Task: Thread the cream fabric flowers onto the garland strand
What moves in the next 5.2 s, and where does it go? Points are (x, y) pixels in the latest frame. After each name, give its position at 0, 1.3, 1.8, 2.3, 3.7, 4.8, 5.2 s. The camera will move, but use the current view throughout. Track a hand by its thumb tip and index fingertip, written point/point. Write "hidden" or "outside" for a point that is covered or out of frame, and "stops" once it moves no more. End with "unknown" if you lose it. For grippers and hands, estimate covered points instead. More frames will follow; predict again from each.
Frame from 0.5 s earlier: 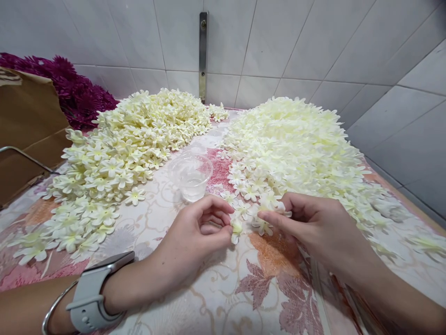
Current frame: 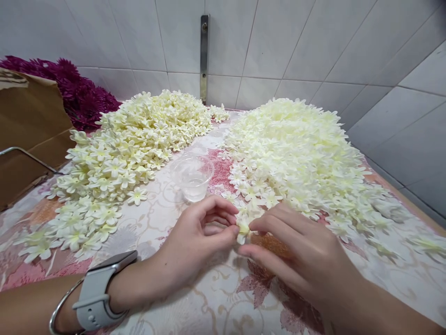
small stack of cream fabric flowers: (242, 231) hidden (240, 230) (241, 223) (236, 219) (236, 222) (242, 222)
right hand: (249, 234)/(254, 237) (240, 276)/(244, 266) unknown

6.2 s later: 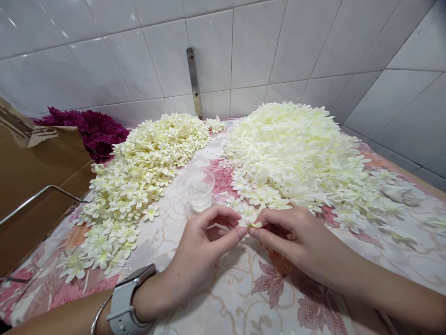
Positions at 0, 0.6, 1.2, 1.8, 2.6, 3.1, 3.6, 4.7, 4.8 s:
small stack of cream fabric flowers: (249, 224) (246, 222) (241, 220) (244, 222) (253, 232) (241, 223) (252, 241) hidden hidden
left hand: (250, 228)/(243, 224) (259, 237)/(245, 230) (244, 220)/(239, 225) (246, 218)/(242, 216) (259, 241)/(255, 241) (247, 225)/(242, 230) (248, 247)/(254, 255) (227, 227)/(235, 236) (235, 227)/(239, 238)
right hand: (253, 228)/(269, 247) (250, 228)/(262, 248) (277, 191)/(291, 206) (261, 224)/(252, 234) (249, 237)/(265, 253) (264, 210)/(299, 225) (252, 251)/(273, 254) (265, 217)/(258, 221) (259, 222)/(275, 223)

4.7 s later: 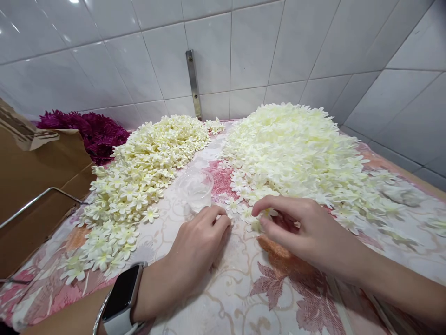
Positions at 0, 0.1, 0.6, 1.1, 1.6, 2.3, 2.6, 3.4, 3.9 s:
cream fabric flower: (265, 218) (270, 223) (264, 235) (269, 218) (286, 192) hidden hidden hidden hidden
cream fabric flower: hidden hidden hidden hidden hidden hidden (252, 222) (252, 233) (248, 234)
left hand: (226, 228)/(234, 237) (234, 228)/(238, 239) (253, 232)/(248, 243) (248, 227)/(246, 236) (245, 222)/(242, 241) (244, 222)/(241, 242) (254, 234)/(251, 235) (256, 246)/(254, 236) (250, 233)/(246, 242)
right hand: (263, 218)/(257, 222) (257, 223)/(273, 224) (256, 246)/(265, 241) (255, 219)/(260, 229) (271, 192)/(278, 195) (307, 163)/(298, 158) (251, 228)/(243, 217) (249, 234)/(280, 263) (249, 238)/(266, 262)

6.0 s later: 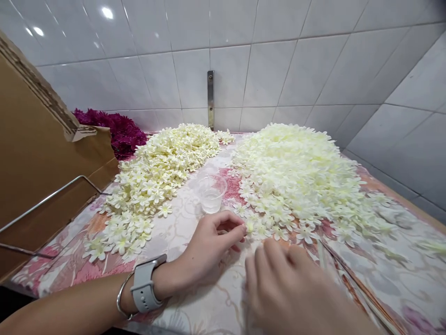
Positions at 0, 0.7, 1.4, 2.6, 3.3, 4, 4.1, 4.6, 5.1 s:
cream fabric flower: (248, 228) (250, 242) (248, 235) (250, 232) (246, 233) (242, 235) (242, 235) (239, 230) (232, 227)
cream fabric flower: hidden hidden hidden (263, 219) (255, 227) (257, 235) (257, 236) (260, 228) (251, 228)
left hand: (251, 230)/(248, 236) (245, 244)/(242, 253) (243, 236)/(243, 242) (249, 239)/(246, 241) (259, 227)/(252, 230) (265, 245)/(262, 242) (269, 249)/(262, 241) (263, 232)/(259, 237) (256, 227)/(248, 233)
right hand: (256, 283)/(255, 278) (260, 248)/(282, 256) (269, 224)/(290, 236) (263, 217)/(255, 219) (259, 229)/(263, 244) (255, 233)/(278, 251) (254, 233)/(279, 251) (260, 225)/(278, 241) (273, 202)/(294, 219)

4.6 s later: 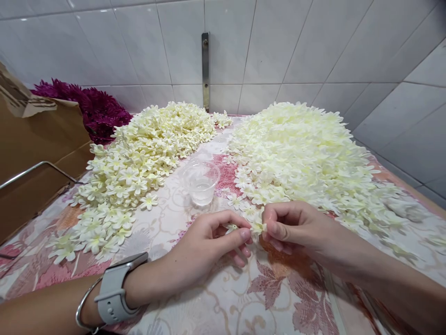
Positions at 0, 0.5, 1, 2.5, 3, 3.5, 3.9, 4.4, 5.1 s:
cream fabric flower: (232, 228) (224, 223) (224, 222) hidden hidden hidden hidden hidden hidden
cream fabric flower: (257, 227) (246, 226) (248, 228) hidden hidden hidden (269, 205) (264, 212) (247, 227)
left hand: (261, 232)/(255, 236) (252, 225)/(243, 230) (256, 223)/(246, 229) (245, 232)/(243, 214) (268, 278)/(265, 231) (280, 224)/(276, 180) (278, 207)/(278, 212) (262, 212)/(265, 200) (190, 159)/(169, 142)
right hand: (258, 225)/(278, 242) (273, 195)/(297, 214) (251, 226)/(262, 250) (254, 241)/(251, 216) unknown

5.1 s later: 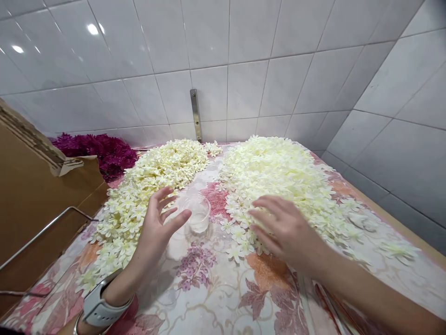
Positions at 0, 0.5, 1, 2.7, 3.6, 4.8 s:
pile of pale cream fabric flowers: (277, 181) (280, 178) (278, 167) (277, 178) stops
white fabric flower: hidden (285, 247) (285, 247) (285, 247) (285, 247) (252, 262)
left hand: (188, 203)/(172, 188) (183, 203)/(181, 196) (175, 190)/(178, 187) (164, 187)/(166, 188) (162, 199)/(165, 197) (241, 274)/(248, 276)
right hand: (256, 222)/(248, 218) (239, 213)/(230, 203) (234, 196)/(227, 184) (320, 157)/(320, 150) unknown

